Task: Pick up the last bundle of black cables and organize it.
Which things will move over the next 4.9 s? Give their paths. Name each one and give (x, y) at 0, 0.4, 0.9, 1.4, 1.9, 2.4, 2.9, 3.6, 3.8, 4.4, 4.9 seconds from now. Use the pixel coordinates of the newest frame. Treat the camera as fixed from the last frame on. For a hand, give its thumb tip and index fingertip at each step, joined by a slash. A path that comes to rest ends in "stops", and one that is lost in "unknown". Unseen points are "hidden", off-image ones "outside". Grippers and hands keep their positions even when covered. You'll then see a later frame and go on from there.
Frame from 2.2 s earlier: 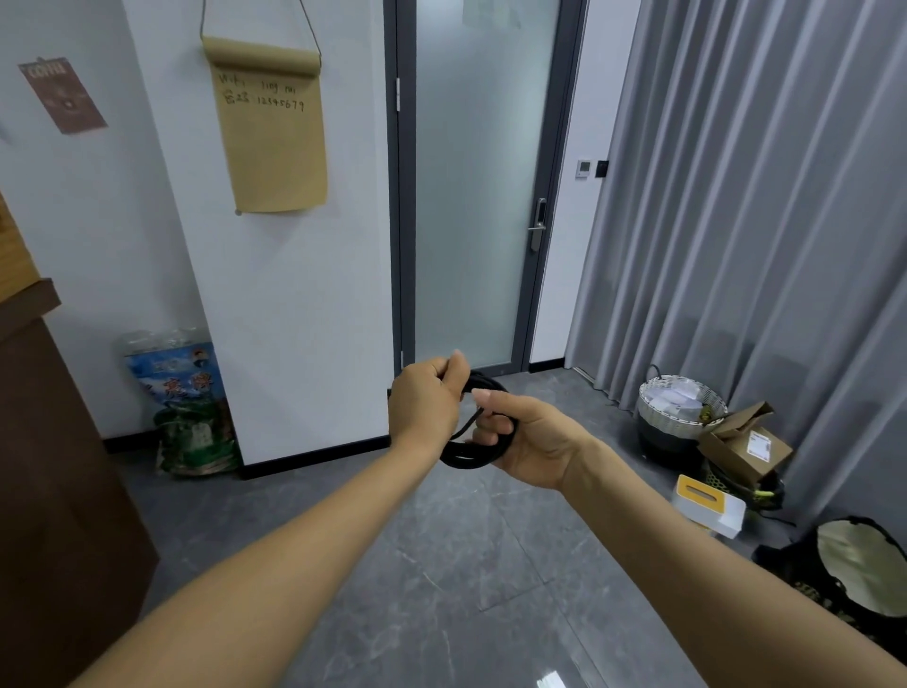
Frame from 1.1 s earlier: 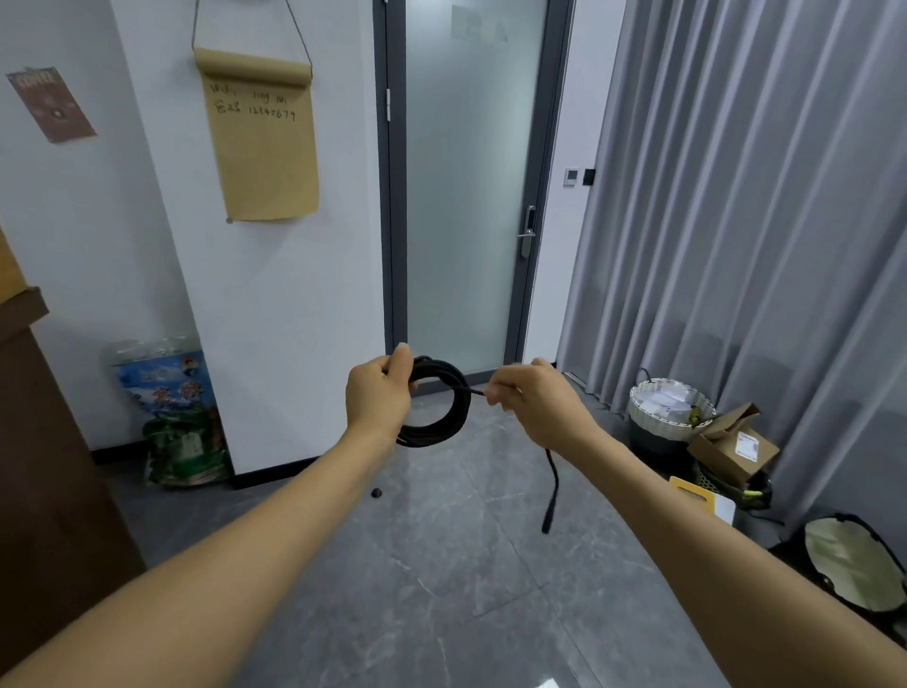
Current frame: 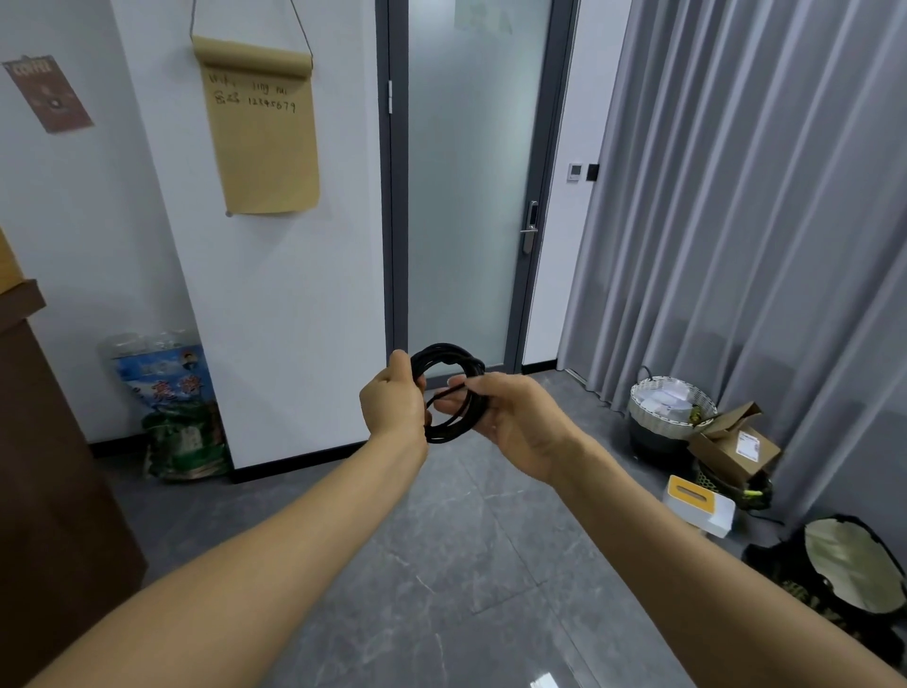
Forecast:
thin coiled black cable: (448, 393) (451, 403) (446, 396) (434, 385) (444, 395) (451, 386) (452, 393) (460, 392) (467, 397) (457, 425) (429, 496)
left hand: (404, 364)/(422, 385) (406, 355)/(425, 391) (410, 327)/(422, 382) (388, 328)/(404, 377) (397, 331)/(420, 378) (392, 350)/(429, 383) (391, 349)/(431, 381) (442, 356)/(442, 386) (439, 357)/(453, 394) (445, 406)/(444, 418) (422, 514)/(419, 506)
right hand: (460, 390)/(446, 387) (457, 392)/(441, 393) (472, 415)/(490, 440) (474, 395)/(469, 406) (496, 421)/(497, 434) (476, 411)/(465, 403) (454, 400)/(447, 398) (468, 393)/(454, 393) (474, 392)/(468, 397) (472, 421)/(470, 428) (456, 500)/(452, 502)

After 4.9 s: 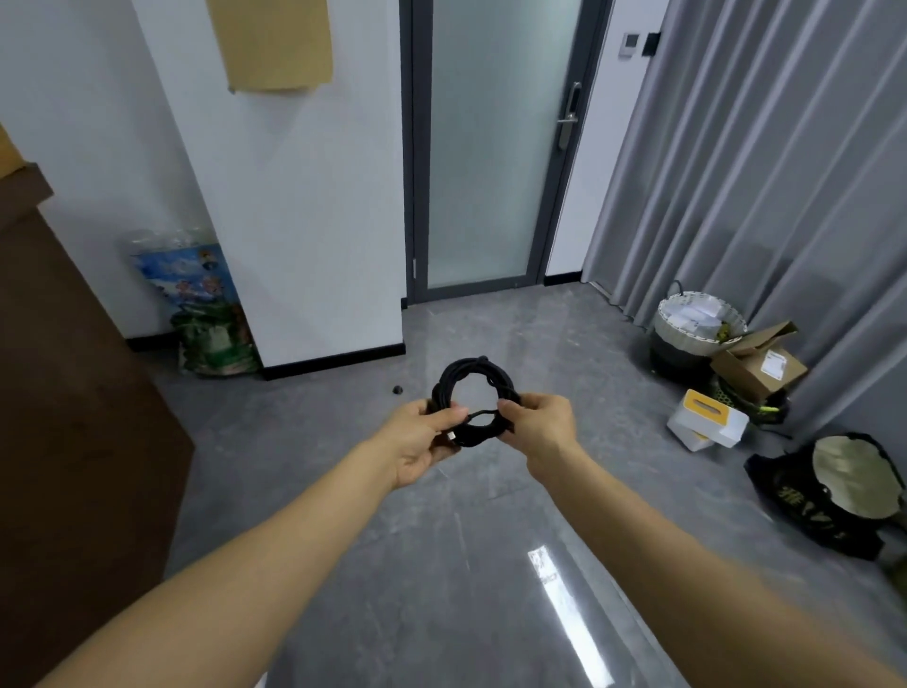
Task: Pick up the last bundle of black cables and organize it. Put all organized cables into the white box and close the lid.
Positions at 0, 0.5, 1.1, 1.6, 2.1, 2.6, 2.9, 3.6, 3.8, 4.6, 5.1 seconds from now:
thin coiled black cable: (475, 400) (398, 548) outside outside outside outside outside outside outside hidden hidden
left hand: (467, 416)/(464, 408) (343, 577)/(345, 576) outside outside outside outside outside outside outside outside outside
right hand: (500, 404)/(496, 406) (420, 551)/(419, 548) outside/(261, 687) outside outside outside outside outside outside outside outside

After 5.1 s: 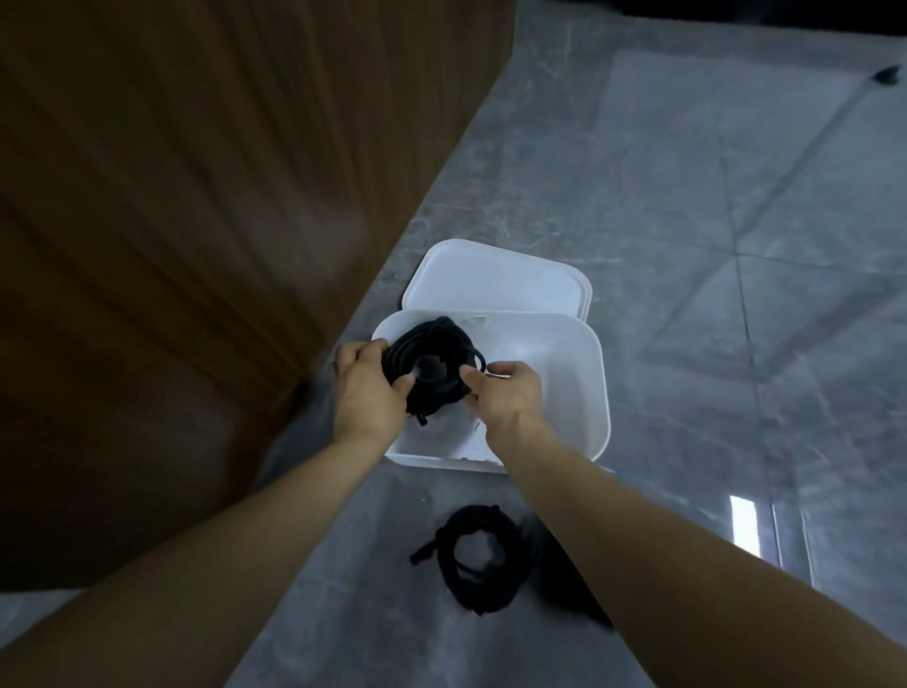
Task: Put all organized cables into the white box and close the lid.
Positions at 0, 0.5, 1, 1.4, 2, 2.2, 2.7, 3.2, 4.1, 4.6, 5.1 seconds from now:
thick coiled black cable: (564, 575) (564, 575) (564, 575) (597, 550) (600, 424) (541, 362) (534, 353) (531, 382) (561, 464) stops
small coiled black cable: (482, 557) (482, 557) (482, 557) (482, 557) (482, 557) (482, 557) (482, 557) (482, 557) (480, 550) (486, 548) (512, 389)
white plastic box: (492, 390) (492, 390) (492, 390) (492, 390) (492, 390) (492, 390) (474, 373) (467, 388) (476, 395) stops
left hand: (404, 371)/(380, 340) (397, 376)/(367, 341) (468, 379)/(455, 345) (572, 540)/(531, 527) (578, 413)/(546, 399) (512, 358)/(504, 359) (504, 337)/(483, 338) (508, 381)/(494, 390) (456, 542)/(419, 525) (464, 538)/(445, 553) (488, 388)/(484, 394)
right hand: (458, 367)/(480, 370) (456, 375)/(477, 391) (549, 376)/(558, 360) (637, 546)/(654, 534) (635, 433)/(640, 413) (596, 368)/(599, 354) (597, 407)/(585, 408) (603, 442)/(595, 449) (547, 491)/(538, 453) (572, 467)/(551, 447) (592, 419)/(592, 394)

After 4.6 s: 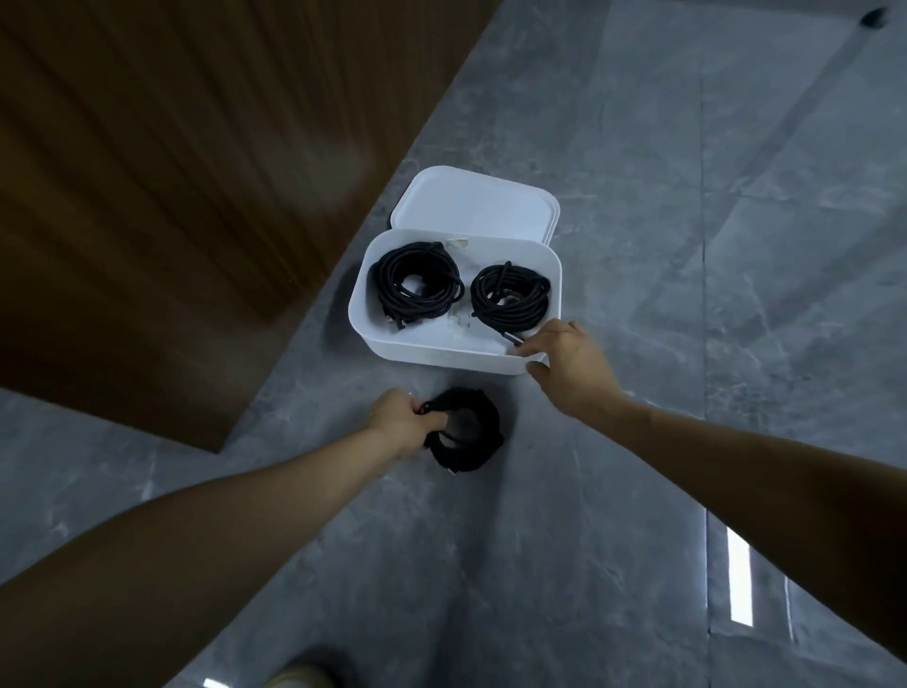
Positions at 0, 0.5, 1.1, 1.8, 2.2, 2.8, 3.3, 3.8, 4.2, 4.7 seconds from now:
small coiled black cable: (462, 428) (485, 294) (515, 292) (531, 348) (531, 348) (531, 348) (531, 348) (531, 348) hidden hidden
white plastic box: (455, 302) (454, 304) (451, 307) (474, 371) stops
white plastic lid: (475, 207) (475, 207) (475, 207) (475, 207) (479, 214) (506, 190) (533, 146) (498, 250) (488, 294) (481, 327)
left hand: (443, 418)/(426, 426) (462, 288)/(459, 293) (506, 273)/(475, 271) (509, 240)/(500, 230) (481, 251)/(476, 236) (512, 198)/(521, 195) (493, 112)/(461, 59) (426, 219)/(368, 190) (418, 273)/(378, 267) (420, 311)/(377, 305)
right hand: (533, 356)/(517, 343) (552, 318)/(554, 300) (563, 313)/(558, 309) (569, 247)/(570, 253) (540, 263)/(525, 259) (559, 232)/(564, 218) (633, 125)/(633, 128) (613, 234)/(604, 247) (581, 288)/(584, 287) (554, 328)/(573, 311)

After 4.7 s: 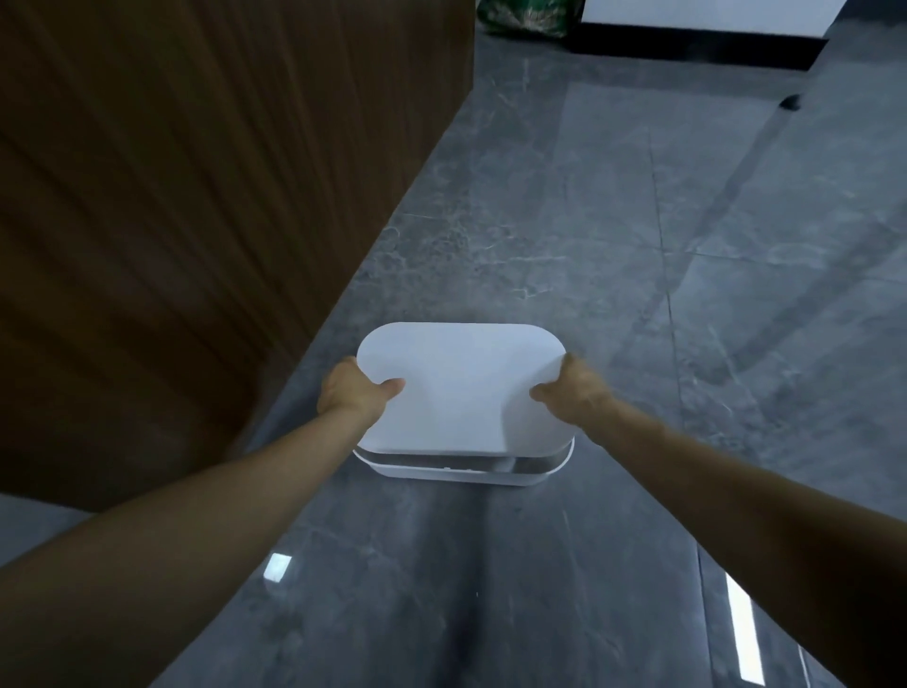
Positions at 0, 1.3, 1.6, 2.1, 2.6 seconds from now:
white plastic box: (463, 462) (460, 487) (468, 485) (454, 384) (441, 285)
white plastic lid: (463, 389) (464, 408) (461, 407) (452, 317) (440, 228)
left hand: (403, 375)/(361, 369) (473, 466)/(458, 380) (473, 485)/(468, 395) (439, 367)/(458, 318) (439, 263)/(443, 231)
right hand: (535, 387)/(552, 369) (531, 468)/(528, 381) (529, 480)/(517, 388) (507, 379)/(500, 333) (480, 279)/(481, 247)

